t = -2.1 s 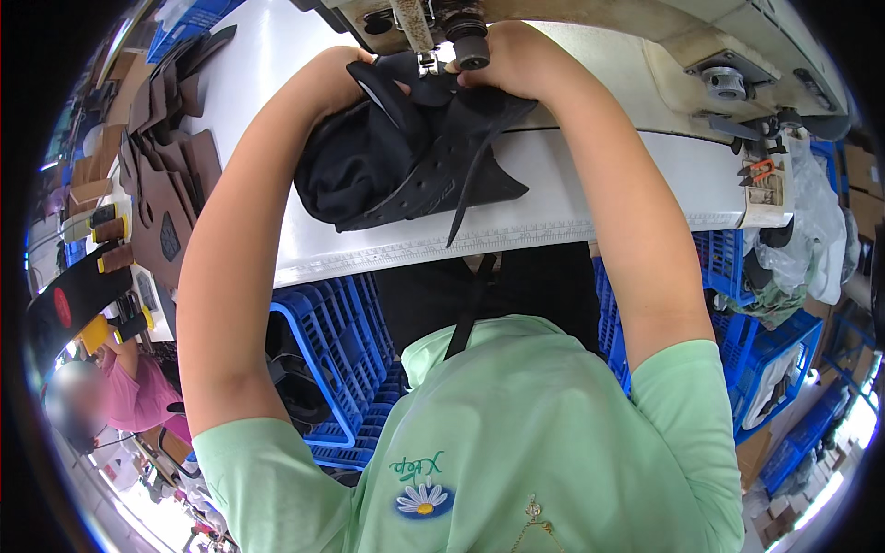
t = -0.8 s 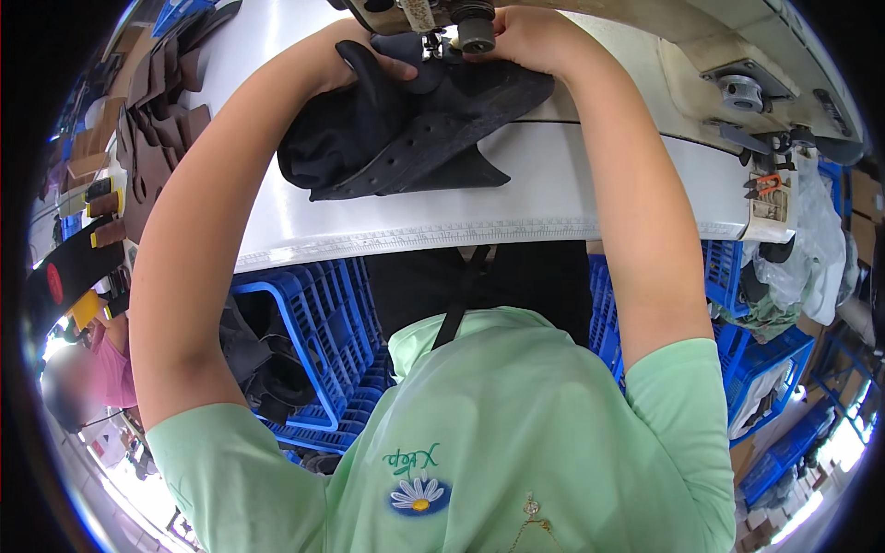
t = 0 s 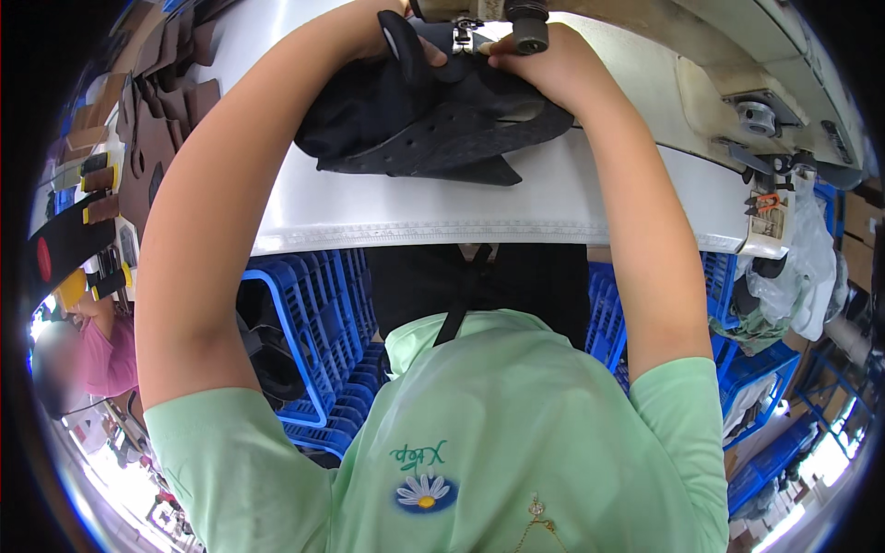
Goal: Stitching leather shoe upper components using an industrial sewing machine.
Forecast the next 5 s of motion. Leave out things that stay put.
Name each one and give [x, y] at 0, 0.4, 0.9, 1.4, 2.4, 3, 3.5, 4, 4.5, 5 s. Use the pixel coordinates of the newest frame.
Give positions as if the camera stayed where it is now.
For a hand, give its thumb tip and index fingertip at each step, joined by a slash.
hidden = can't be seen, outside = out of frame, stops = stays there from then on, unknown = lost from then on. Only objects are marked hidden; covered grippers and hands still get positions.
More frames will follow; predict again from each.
black shoe upper: [422, 108] [419, 100] [413, 94] [403, 75] [380, 67] [372, 66] [373, 62] [372, 58] [372, 54] [371, 37]
left hand: [438, 67]/[454, 31] [436, 52]/[450, 18] [440, 32]/[452, 9] outside [473, 107]/[468, 77] [450, 119]/[470, 91] [451, 120]/[469, 90] [452, 112]/[469, 94] [443, 110]/[465, 93] [437, 95]/[462, 81]
right hand: [495, 65]/[494, 54] [490, 59]/[499, 55] [488, 62]/[494, 60] [510, 92]/[504, 67] [508, 104]/[494, 77] [519, 111]/[503, 87] [507, 122]/[489, 90] [504, 125]/[486, 92] [501, 125]/[485, 92] [494, 108]/[478, 80]

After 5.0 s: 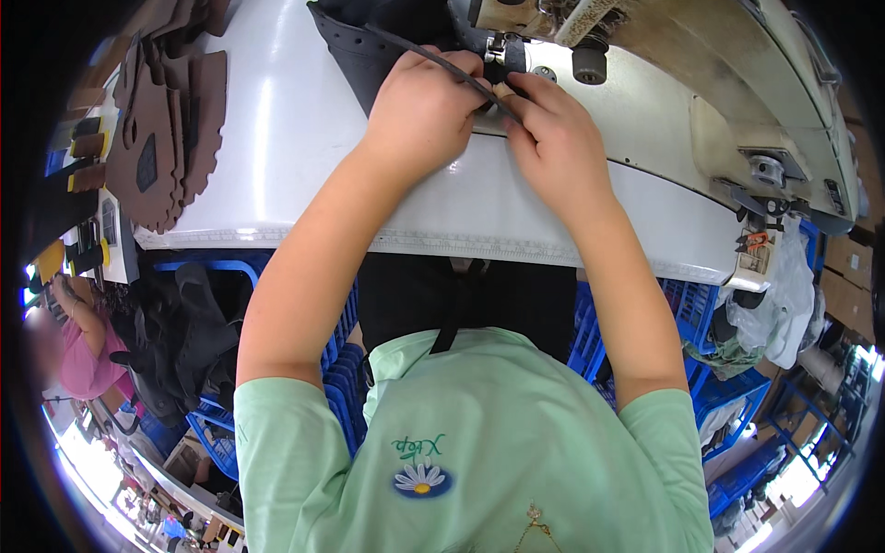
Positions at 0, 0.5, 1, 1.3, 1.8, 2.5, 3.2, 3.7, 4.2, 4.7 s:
black shoe upper: [401, 30] [407, 21] [404, 35] [403, 13] [406, 20] [405, 14] [401, 10] [397, 10] [390, 7] [384, 2]
left hand: [459, 102]/[486, 92] [450, 89]/[484, 77] [447, 214]/[451, 193] [420, 82]/[474, 70] [409, 92]/[455, 85] [419, 88]/[453, 82] [424, 82]/[454, 75] [422, 86]/[456, 80] [420, 80]/[462, 71] [430, 77]/[463, 66]
right hand: [514, 124]/[503, 94] [512, 113]/[501, 99] [508, 116]/[497, 95] [503, 131]/[491, 100] [495, 148]/[487, 121] [493, 149]/[489, 120] [489, 148]/[493, 110] [489, 148]/[491, 117] [484, 146]/[497, 101] [485, 149]/[496, 105]

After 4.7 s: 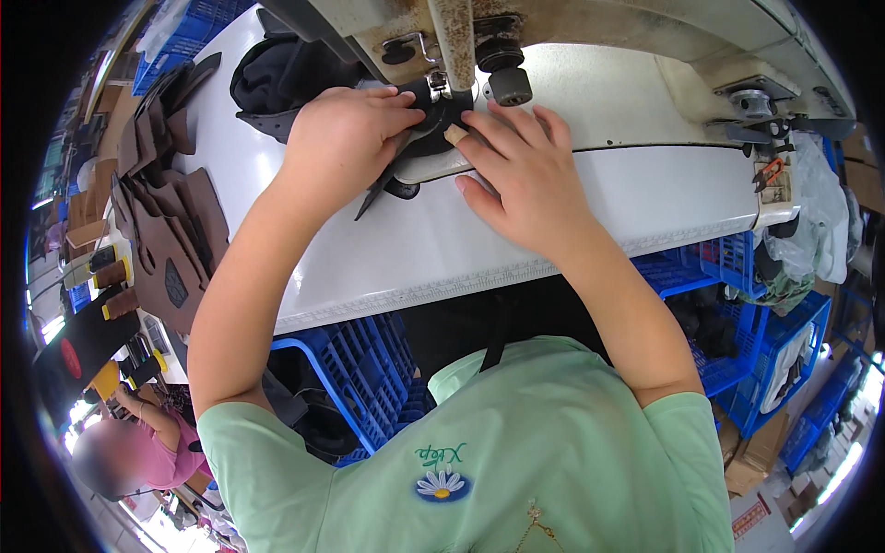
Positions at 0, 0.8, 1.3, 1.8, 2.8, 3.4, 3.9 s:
black shoe upper: [315, 83] [305, 94] [298, 106] [298, 116] [314, 86] [305, 75] [296, 81]
left hand: [391, 133]/[416, 110] [393, 128]/[412, 108] [397, 131]/[416, 111] [405, 126]/[415, 114] [333, 152]/[365, 113] [335, 144]/[367, 107] [326, 160]/[353, 116]
right hand: [468, 182]/[460, 138] [465, 178]/[459, 138] [464, 178]/[466, 132] [463, 179]/[454, 128] [428, 177]/[415, 157] [420, 177]/[416, 149] [434, 173]/[433, 162]

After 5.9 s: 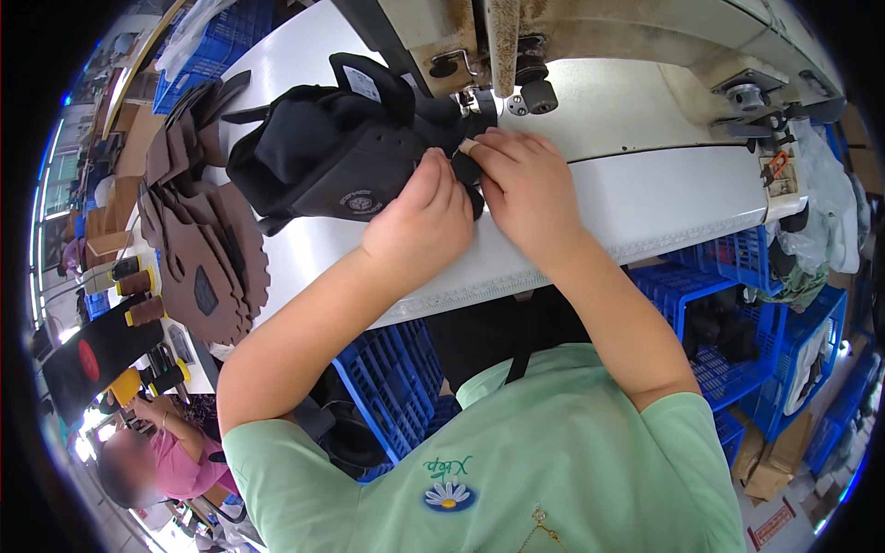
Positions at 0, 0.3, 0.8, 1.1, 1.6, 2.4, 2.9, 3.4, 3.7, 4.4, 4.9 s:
black shoe upper: [353, 155] [355, 158] [366, 165] [362, 164] [358, 145] [384, 147] [375, 151] [376, 144] [372, 142] [382, 170] [377, 160]
left hand: [437, 208]/[435, 182] [449, 208]/[444, 181] [480, 191]/[468, 169] [478, 190]/[466, 166] [416, 192]/[465, 132] [369, 224]/[363, 159] [340, 182]/[300, 193] [355, 176]/[321, 195] [376, 181]/[324, 186] [372, 226]/[335, 240] [360, 229]/[329, 241]
right hand: [481, 173]/[471, 148] [486, 176]/[472, 149] [496, 163]/[479, 135] [499, 158]/[482, 134] [480, 172]/[473, 140] [460, 216]/[462, 183] [455, 220]/[467, 177] [450, 198]/[462, 170] [462, 192]/[474, 186] [474, 206]/[465, 177] [476, 200]/[455, 155]

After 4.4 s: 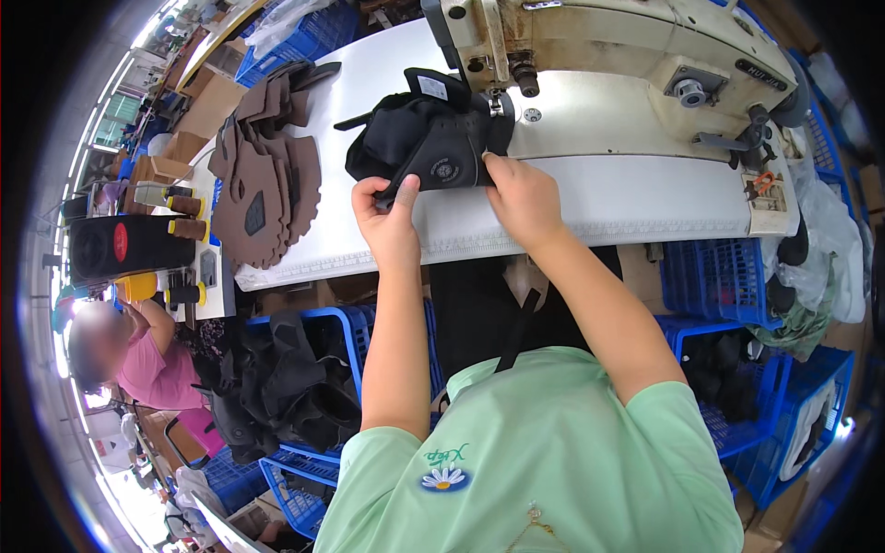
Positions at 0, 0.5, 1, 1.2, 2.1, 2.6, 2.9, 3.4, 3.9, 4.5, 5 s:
black shoe upper: [429, 141] [427, 132] [425, 140] [424, 129] [433, 146] [434, 151] [434, 152] [432, 151] [437, 156] [441, 156] [441, 146]
left hand: [412, 176]/[382, 182] [403, 179]/[377, 182] [411, 185]/[380, 157] [463, 193]/[492, 137] [456, 189]/[461, 157] [467, 188]/[475, 151] [472, 190]/[481, 155] [471, 186]/[478, 157] [481, 186]/[487, 160] [488, 179]/[492, 154] [492, 167]/[494, 145]
right hand: [491, 187]/[487, 160] [493, 180]/[482, 141] [491, 186]/[479, 140] [489, 187]/[478, 147] [493, 197]/[487, 178] [514, 181]/[510, 164] [503, 164]/[507, 148] [509, 167]/[501, 150] [513, 161]/[504, 146] [525, 154]/[510, 139] [524, 142]/[511, 129]

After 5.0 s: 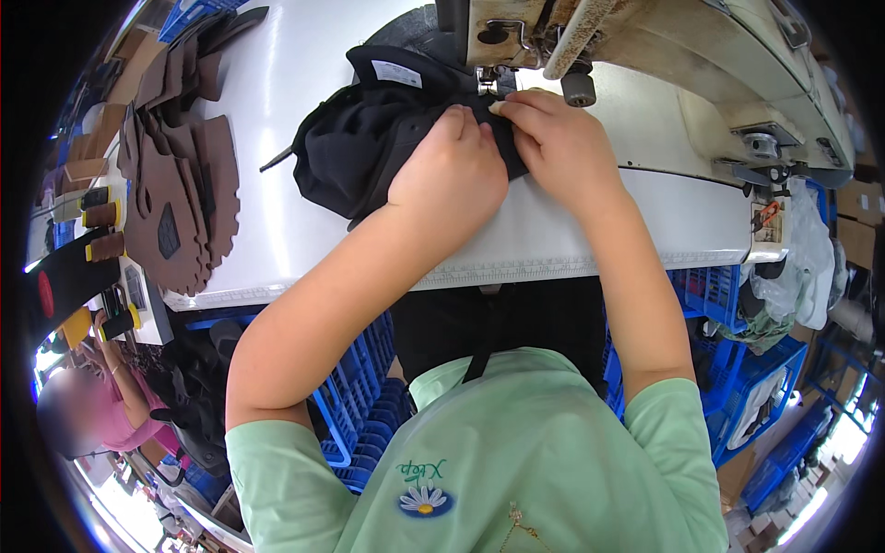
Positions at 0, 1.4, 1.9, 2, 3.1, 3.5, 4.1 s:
black shoe upper: [401, 127] [389, 90] [393, 97] [391, 97] [390, 100] [386, 89] [390, 86]
left hand: [471, 162]/[476, 131] [445, 140]/[477, 114] [459, 136]/[477, 114] [461, 138]/[479, 114] [461, 135]/[484, 107] [443, 136]/[483, 112] [433, 137]/[481, 114]
right hand: [518, 130]/[502, 109] [523, 114]/[504, 105] [522, 114]/[507, 104] [524, 118]/[510, 107] [516, 105]/[513, 88] [514, 103]/[512, 90] [526, 105]/[507, 86]

